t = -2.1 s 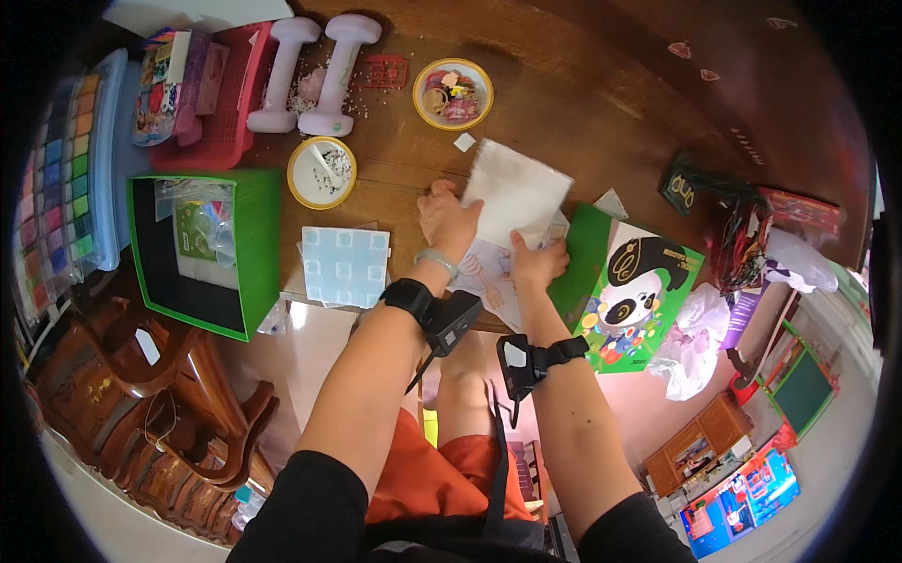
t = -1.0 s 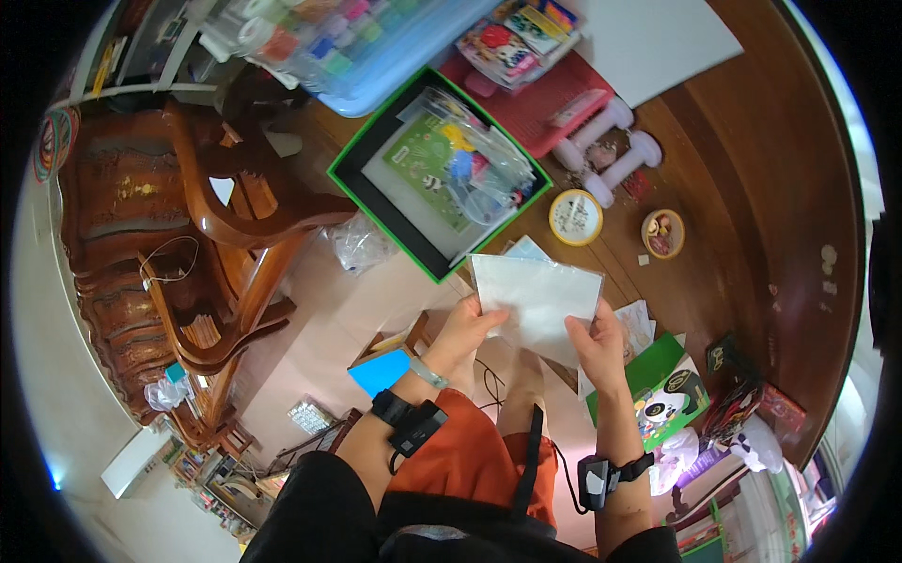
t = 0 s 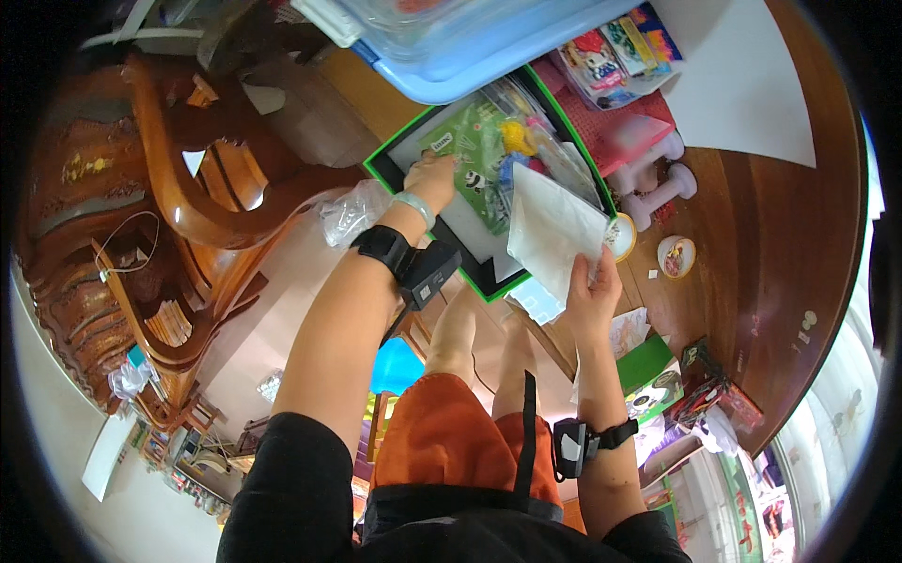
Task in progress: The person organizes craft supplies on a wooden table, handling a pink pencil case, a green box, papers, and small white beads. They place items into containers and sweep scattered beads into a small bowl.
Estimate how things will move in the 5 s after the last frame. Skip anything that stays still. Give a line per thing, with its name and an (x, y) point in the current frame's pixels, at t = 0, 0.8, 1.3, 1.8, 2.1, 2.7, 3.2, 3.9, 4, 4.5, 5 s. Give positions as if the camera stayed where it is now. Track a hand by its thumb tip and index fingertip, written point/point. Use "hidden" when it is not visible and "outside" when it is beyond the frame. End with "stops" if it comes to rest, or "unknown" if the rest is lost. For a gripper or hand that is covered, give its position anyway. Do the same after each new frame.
white paper in clear plastic sleeve: (557, 232) (623, 288) (632, 324) (655, 367) (647, 370) (636, 347) (628, 337) (538, 216) (487, 197) (421, 181) (429, 179)
left hand: (441, 185)/(445, 166) (432, 208)/(429, 205) (491, 202)/(484, 201) (673, 270)/(667, 268) (670, 263)/(667, 272) (506, 218)/(497, 203) (532, 192)/(521, 176) (406, 186)/(421, 188) (386, 188)/(402, 189) (399, 201)/(387, 191) (412, 207)/(391, 184)
right hand: (579, 257)/(584, 238) (635, 323)/(643, 310) (633, 354)/(638, 346) (649, 391)/(655, 383) (644, 398)/(649, 390) (642, 374)/(648, 363) (634, 367)/(638, 358) (560, 258)/(570, 228) (512, 234)/(512, 200) (420, 233)/(421, 211) (428, 231)/(425, 219)

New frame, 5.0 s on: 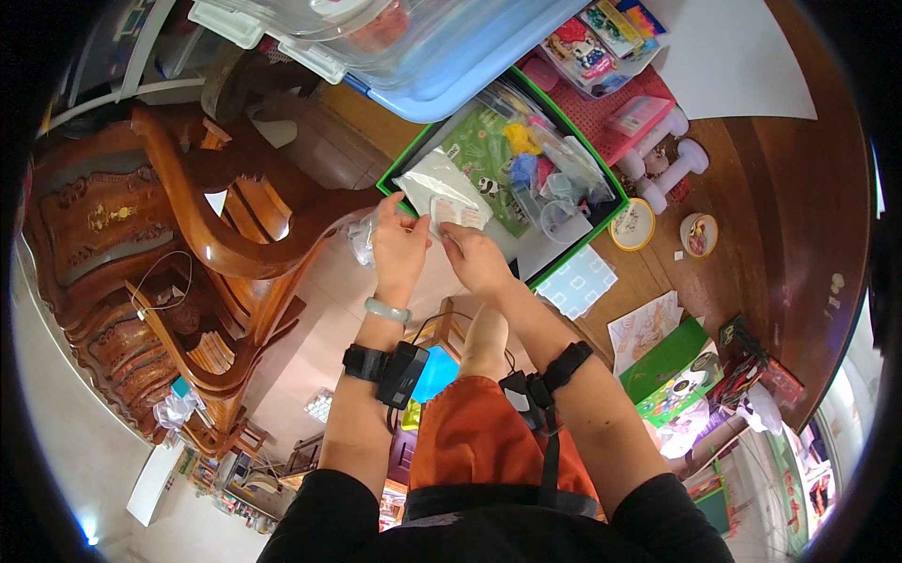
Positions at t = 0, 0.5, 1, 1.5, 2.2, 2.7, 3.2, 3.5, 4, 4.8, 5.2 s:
white paper in clear plastic sleeve: (441, 191) (463, 185) stops
green panda box lid: (676, 373) (676, 373) (676, 373) (662, 373) (676, 356) (738, 334) (761, 305) (750, 315) stops
stack of colored drawings: (643, 328) (643, 328) (643, 328) (643, 328) (643, 328) (643, 328) (643, 328) (643, 328) (618, 316) (627, 361) (620, 373)
white board with patterned edges: (699, 322) (699, 322) (699, 322) (699, 322) (699, 322) (699, 322) (699, 322) (699, 322) (699, 322) (646, 342) (641, 354)
light blue patterned sheets: (576, 280) (576, 280) (576, 280) (576, 280) (576, 280) (576, 280) (576, 280) (576, 280) (576, 280) (553, 263) (560, 271)
left hand: (428, 221)/(406, 201) (447, 217)/(429, 198) (587, 315)/(583, 304) (641, 387)/(637, 354) (623, 324)/(618, 317) (697, 321)/(680, 317) (744, 293)/(735, 302) (728, 306)/(717, 304) (623, 296)/(621, 272) (540, 266)/(522, 236) (551, 279)/(529, 259)
right hand: (447, 241)/(444, 230) (495, 253)/(495, 244) (652, 346)/(652, 343) (667, 401)/(666, 406) (660, 439)/(685, 421) (720, 403)/(760, 388) (754, 344)/(774, 331) (719, 378)/(730, 376) (626, 350)/(618, 358) (629, 388)/(625, 385) (621, 402)/(619, 397)

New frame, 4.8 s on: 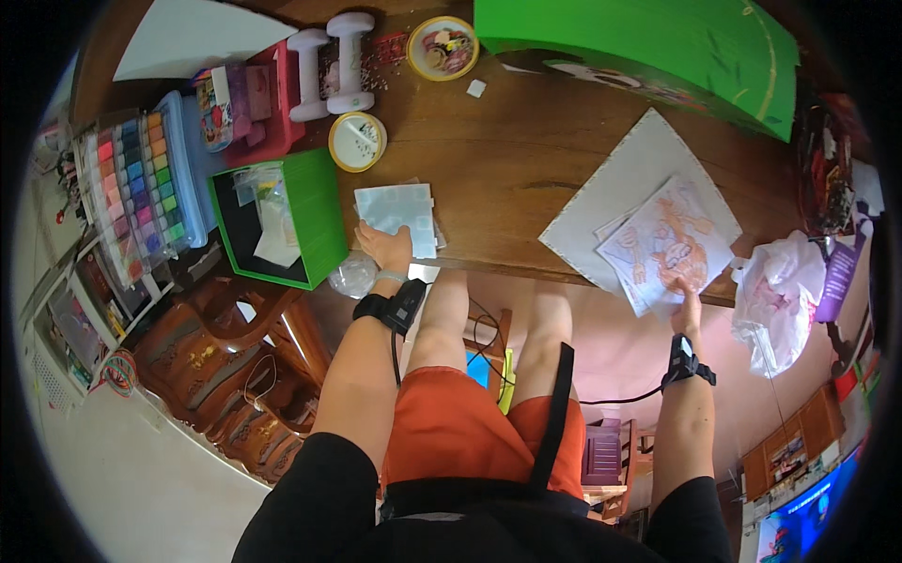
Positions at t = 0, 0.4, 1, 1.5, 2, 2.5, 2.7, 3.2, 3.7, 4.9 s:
stack of colored drawings: (665, 245) (656, 266) (667, 270) (613, 336) (473, 243) (397, 212) (346, 207) (101, 137) (151, 118) (150, 139)
white board with patterned edges: (641, 208) (624, 232) (592, 304) (332, 335) (242, 305) (166, 294) (130, 305) (59, 265) (108, 223) (110, 203)
light blue patterned sheets: (396, 218) (413, 218) (427, 203) (418, 206) stops
left hand: (401, 227)/(362, 219) (414, 231)/(399, 226) (420, 219)/(392, 210) (415, 288)/(461, 265) (311, 296)/(327, 281) (243, 308)/(254, 293) (203, 322)/(211, 306) (93, 313)/(89, 293) (118, 246)/(116, 240) (103, 229)/(95, 221)
right hand: (680, 280)/(677, 279) (667, 308)/(666, 302) (665, 340)/(676, 324) (583, 457)/(638, 385) (496, 300)/(519, 250) (399, 275)/(404, 231) (324, 276)/(321, 235) (65, 209)/(64, 191) (105, 174)/(111, 154) (119, 192)/(120, 145)

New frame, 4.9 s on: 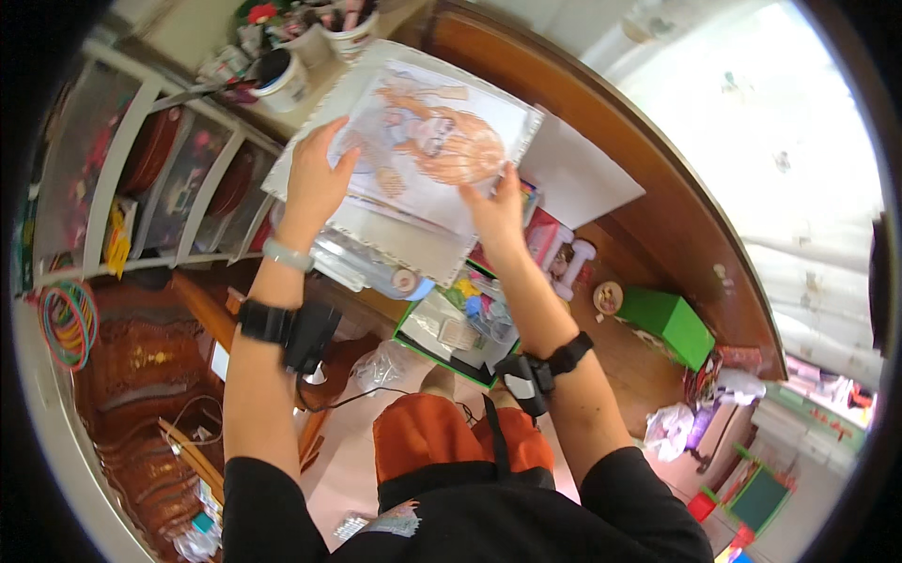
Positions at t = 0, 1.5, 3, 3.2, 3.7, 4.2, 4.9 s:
stack of colored drawings: (423, 141) (372, 144) (404, 134) (409, 140) (409, 140) (401, 134) (409, 139)
white board with patterned edges: (404, 158) (395, 163) (399, 158) (384, 152) (384, 152) (402, 134) (405, 146)
plain white board: (581, 176) (563, 167) (632, 264) (618, 236) (554, 176) (621, 232) (462, 210)
left hand: (353, 159)/(343, 127) (419, 231)/(392, 187) (422, 226)/(417, 202) (357, 212)/(349, 195) (435, 251)/(409, 199) (419, 201)/(418, 181) (429, 217)/(435, 190)
right hand: (459, 187)/(499, 160) (611, 199)/(613, 200) (692, 315)/(699, 290) (685, 292)/(692, 266) (639, 231)/(645, 209) (684, 289)/(693, 267) (485, 194)/(504, 172)

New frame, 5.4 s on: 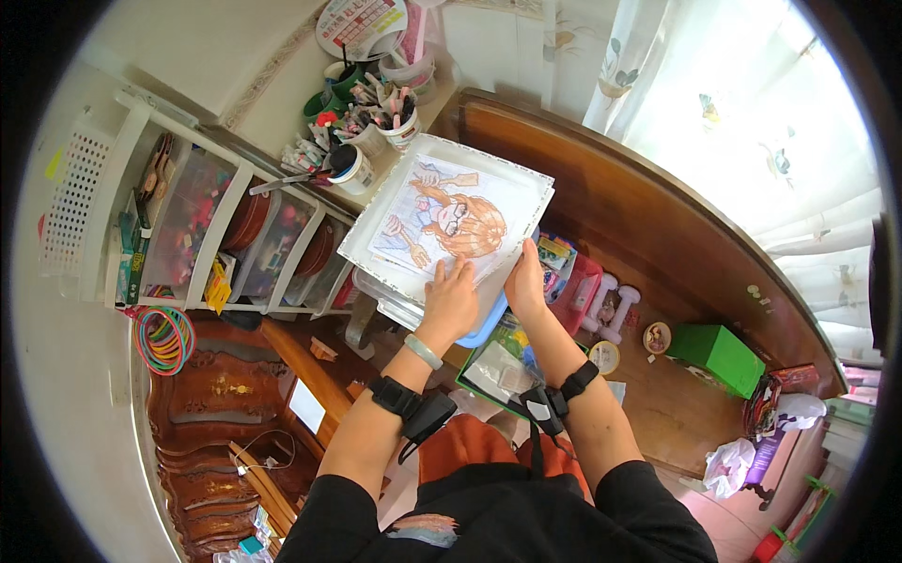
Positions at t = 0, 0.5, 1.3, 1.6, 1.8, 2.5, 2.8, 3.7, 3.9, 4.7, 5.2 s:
white board with patterned edges: (447, 225) (443, 228) (471, 240) stops
plain white board: (465, 242) (443, 233) hidden hidden hidden hidden hidden hidden hidden hidden hidden
light blue patterned sheets: (615, 393) (615, 393) (600, 402) stops
small translucent pink jar: hidden hidden (605, 311) (605, 311) (605, 311) (605, 311) (606, 312) (577, 290) (558, 280) (580, 280) hidden
left hand: (474, 291)/(469, 266) (480, 310)/(472, 266) (570, 368)/(572, 355) (575, 393)/(574, 383) (573, 401)/(571, 390) (546, 400)/(544, 392) (530, 401)/(527, 394) (519, 403)/(516, 395) (515, 403)/(512, 395) (502, 407)/(496, 400) (501, 410)/(495, 406)
right hand: (528, 240)/(513, 230) (499, 243)/(507, 236) (621, 400)/(628, 404) (618, 385)/(623, 386) (605, 368)/(611, 365) (614, 334)/(620, 324) (607, 321)/(607, 311) (574, 300)/(578, 286) (559, 288)/(565, 273) (580, 283)/(583, 270) (576, 368)/(584, 357)

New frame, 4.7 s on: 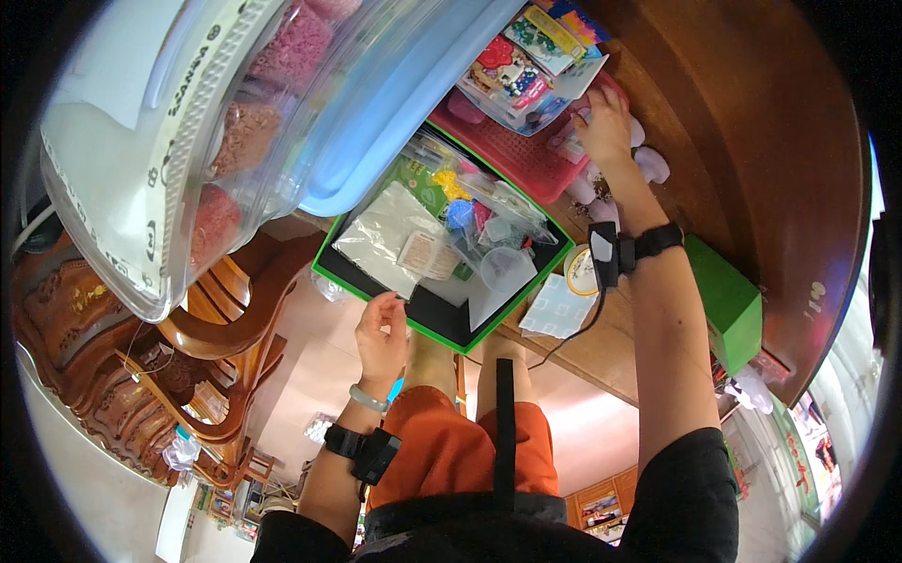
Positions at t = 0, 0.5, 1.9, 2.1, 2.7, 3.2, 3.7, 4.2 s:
green panda box lid: (727, 303) (727, 303) (727, 303) (727, 303) (727, 303) (725, 302) (689, 386) (692, 392)
open green box of craft supplies: (443, 236) (442, 237) (431, 233) (430, 233) stops
small translucent pink jar: (584, 110) hidden hidden hidden (568, 85) (568, 85) (568, 85) hidden
left hand: (403, 311)/(394, 295) (405, 301)/(398, 288) (353, 292)/(335, 282) (361, 293)/(360, 286) (403, 316)/(390, 300) (561, 339)/(560, 336) (607, 337)/(599, 336) (624, 335)/(614, 335)
right hand: (579, 114)/(589, 95) (540, 256)/(554, 237) (440, 326)/(444, 329) (431, 327)/(441, 319) (596, 296)/(592, 288) (707, 335)/(753, 300) (678, 422)/(719, 402) (680, 416)/(716, 399)

